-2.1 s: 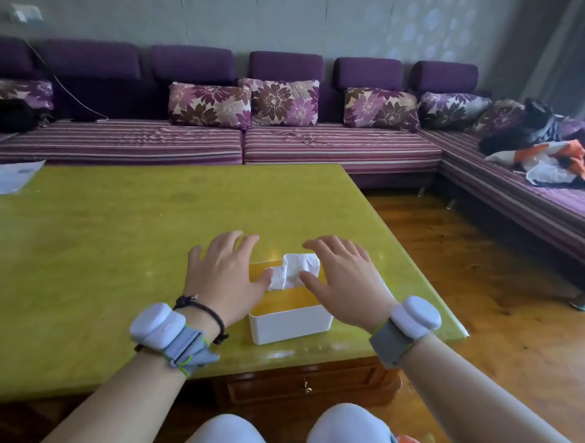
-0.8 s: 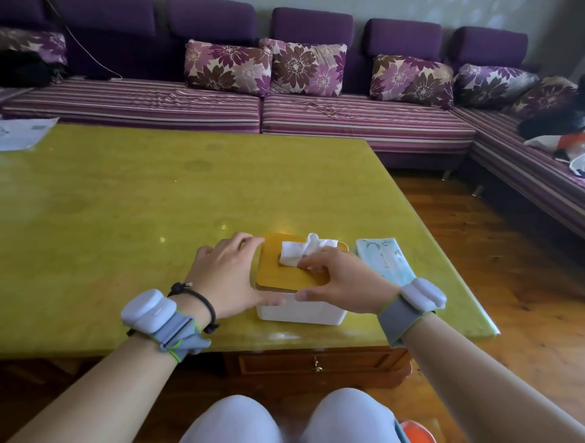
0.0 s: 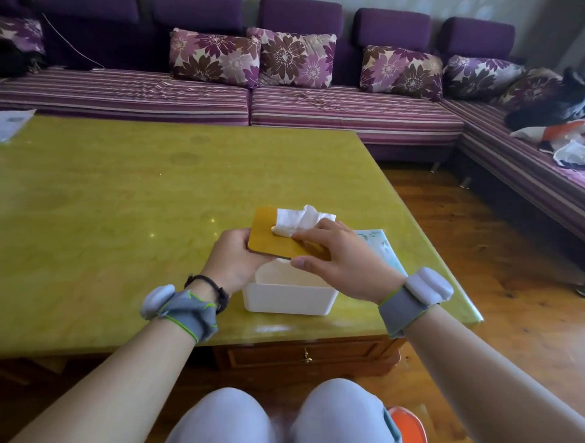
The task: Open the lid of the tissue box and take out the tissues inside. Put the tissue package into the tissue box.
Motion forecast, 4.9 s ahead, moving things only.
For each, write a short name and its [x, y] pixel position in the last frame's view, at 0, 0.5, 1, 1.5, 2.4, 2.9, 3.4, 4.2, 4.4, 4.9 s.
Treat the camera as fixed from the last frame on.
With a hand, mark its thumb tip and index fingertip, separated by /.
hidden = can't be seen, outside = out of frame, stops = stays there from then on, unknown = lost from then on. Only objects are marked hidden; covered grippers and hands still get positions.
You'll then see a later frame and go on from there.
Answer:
yellow tissue box lid: [294, 234] [307, 210] [313, 216] [309, 211] [294, 212] [289, 189] [284, 195] [294, 220] stops
crumpled white tissue: [300, 222] [291, 258] [308, 271] [283, 264] [180, 259] stops
light blue tissue package: [379, 249] [379, 249] [379, 249] [379, 249] [379, 249] [379, 249] [379, 249] [379, 249] [379, 249] [366, 260]
left hand: [284, 255]/[274, 253] [265, 246]/[265, 248] [288, 278]/[289, 266] [286, 242]/[280, 236] [223, 209]/[211, 179] [242, 213]/[233, 192] [250, 213]/[244, 196] [263, 205]/[256, 188] [277, 209]/[269, 190] [291, 223]/[282, 203]
right hand: [292, 256]/[291, 233] [306, 234]/[308, 214] [315, 239]/[315, 218] [310, 233]/[310, 214] [296, 235]/[297, 215] [290, 207]/[293, 189] [285, 211]/[288, 198] [304, 213]/[306, 203] [324, 219]/[330, 207] [343, 266]/[372, 239]

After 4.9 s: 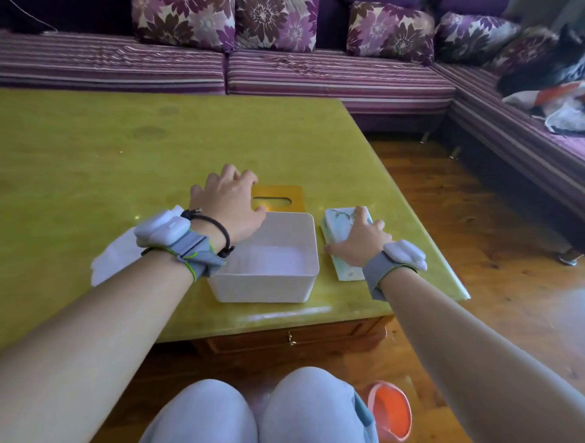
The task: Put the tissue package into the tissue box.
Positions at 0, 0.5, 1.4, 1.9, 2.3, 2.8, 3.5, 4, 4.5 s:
light blue tissue package: [348, 242] [339, 194] [277, 255] stops
left hand: [264, 203]/[254, 181] [234, 200]/[234, 177] [207, 208]/[210, 194] [261, 243]/[273, 250] [258, 243]/[256, 250] [256, 236]/[257, 243] [291, 236]/[290, 232] [293, 236]/[292, 238] [292, 227]/[288, 224]
right hand: [324, 248]/[355, 218] [324, 213]/[344, 150] [255, 220]/[260, 172] [303, 181]/[299, 169] [302, 196]/[298, 190] [295, 200]/[292, 201] [294, 204]/[292, 206] [300, 209]/[295, 208] [288, 240]/[291, 231]

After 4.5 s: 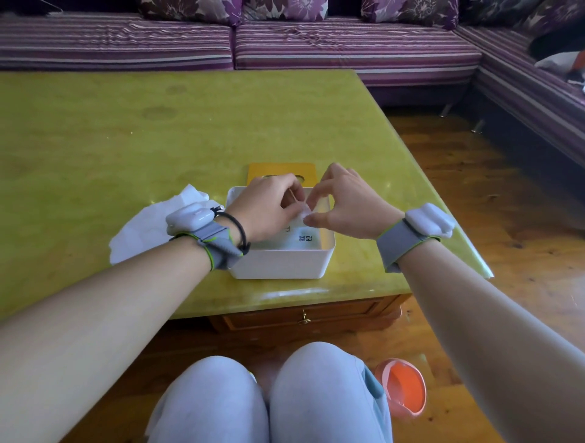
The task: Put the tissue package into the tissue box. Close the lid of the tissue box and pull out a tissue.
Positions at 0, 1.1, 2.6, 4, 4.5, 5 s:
white tissue sheet: [300, 210] [295, 214] [284, 210] stops
left hand: [306, 203]/[301, 201] [286, 226]/[284, 218] [257, 199]/[254, 203] [259, 196]/[257, 204] stops
right hand: [301, 217]/[305, 208] [306, 206]/[306, 205] [287, 171]/[289, 167] [291, 191]/[291, 190] [290, 190]/[293, 192] [281, 189]/[285, 176]

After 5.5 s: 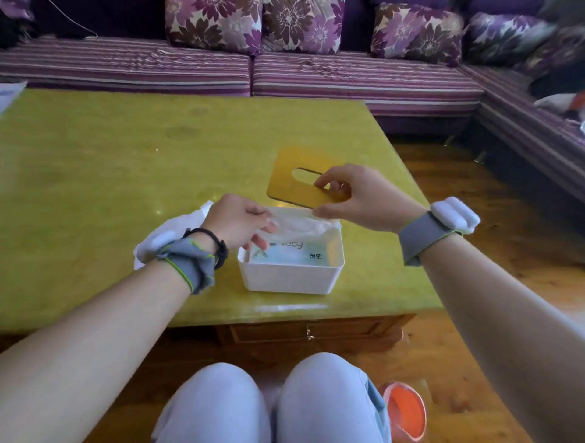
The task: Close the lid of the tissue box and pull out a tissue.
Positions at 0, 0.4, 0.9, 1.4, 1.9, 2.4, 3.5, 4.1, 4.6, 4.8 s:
yellow tissue box lid: [309, 179] [298, 219] [287, 224] [287, 225] [283, 228] [286, 232] [281, 233] [277, 235] stops
white tissue sheet: [298, 225] [293, 217] [286, 222] [284, 224] [284, 225] [287, 225] [281, 231] stops
left hand: [269, 216]/[273, 224] [257, 201]/[269, 219] [265, 212]/[269, 220] [263, 212]/[269, 221] [250, 222]/[257, 224] [252, 230]/[258, 229] [249, 230]/[256, 230] [229, 207]/[224, 213] [198, 202]/[195, 213] [198, 205]/[195, 214]
right hand: [314, 211]/[316, 187] [304, 255]/[300, 228] [305, 224]/[296, 217] [300, 217]/[295, 222] [299, 210]/[299, 209] [301, 209]/[300, 210] [279, 253]/[287, 231] [280, 261]/[284, 238] [281, 264]/[274, 239] [282, 266]/[279, 241]

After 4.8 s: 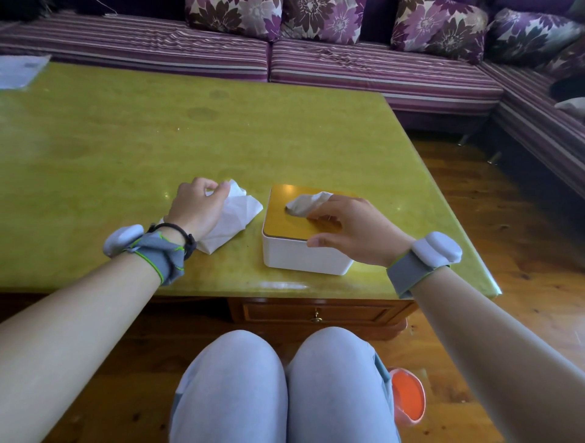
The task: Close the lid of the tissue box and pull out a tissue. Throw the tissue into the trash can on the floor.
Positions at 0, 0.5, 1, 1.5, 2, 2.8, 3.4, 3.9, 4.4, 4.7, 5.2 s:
crumpled white tissue: [227, 217] [227, 217] [227, 217] [227, 217] [227, 217] [227, 217] [227, 217] [228, 201] [225, 200] [243, 154] [542, 258]
left hand: [228, 180]/[221, 191] [237, 186]/[233, 197] [248, 194]/[244, 203] [264, 199]/[259, 193] [278, 200]/[277, 184] [282, 203]/[280, 190] [244, 209]/[239, 180] [243, 220]/[233, 198] [224, 223]/[231, 210] [236, 174]/[248, 158] [457, 235]/[484, 215]
right hand: [307, 243]/[304, 220] [309, 242]/[306, 221] [308, 240]/[310, 220] [323, 244]/[310, 214] [326, 244]/[309, 213] [322, 246]/[314, 225] [313, 223]/[319, 187] [308, 199]/[318, 179] [312, 178]/[318, 175] [349, 189]/[360, 175] [561, 288]/outside

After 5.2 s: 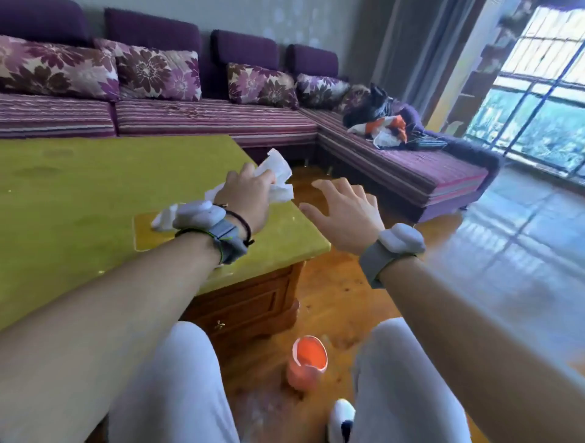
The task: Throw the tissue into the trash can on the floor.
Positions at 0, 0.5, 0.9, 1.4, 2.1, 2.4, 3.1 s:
crumpled white tissue: [267, 178] [329, 250] [338, 290] [333, 313] [321, 350] [315, 362] [327, 344]
left hand: [260, 195]/[271, 181] [320, 264]/[329, 255] [333, 304]/[337, 292] [326, 315]/[332, 307] [315, 355]/[312, 354] [297, 380]/[293, 374] [321, 334]/[315, 334]
right hand: [303, 201]/[315, 181] [345, 255]/[355, 237] [347, 296]/[356, 281] [340, 304]/[348, 294] [331, 316]/[337, 308] [330, 318]/[336, 311] [327, 311]/[333, 303]

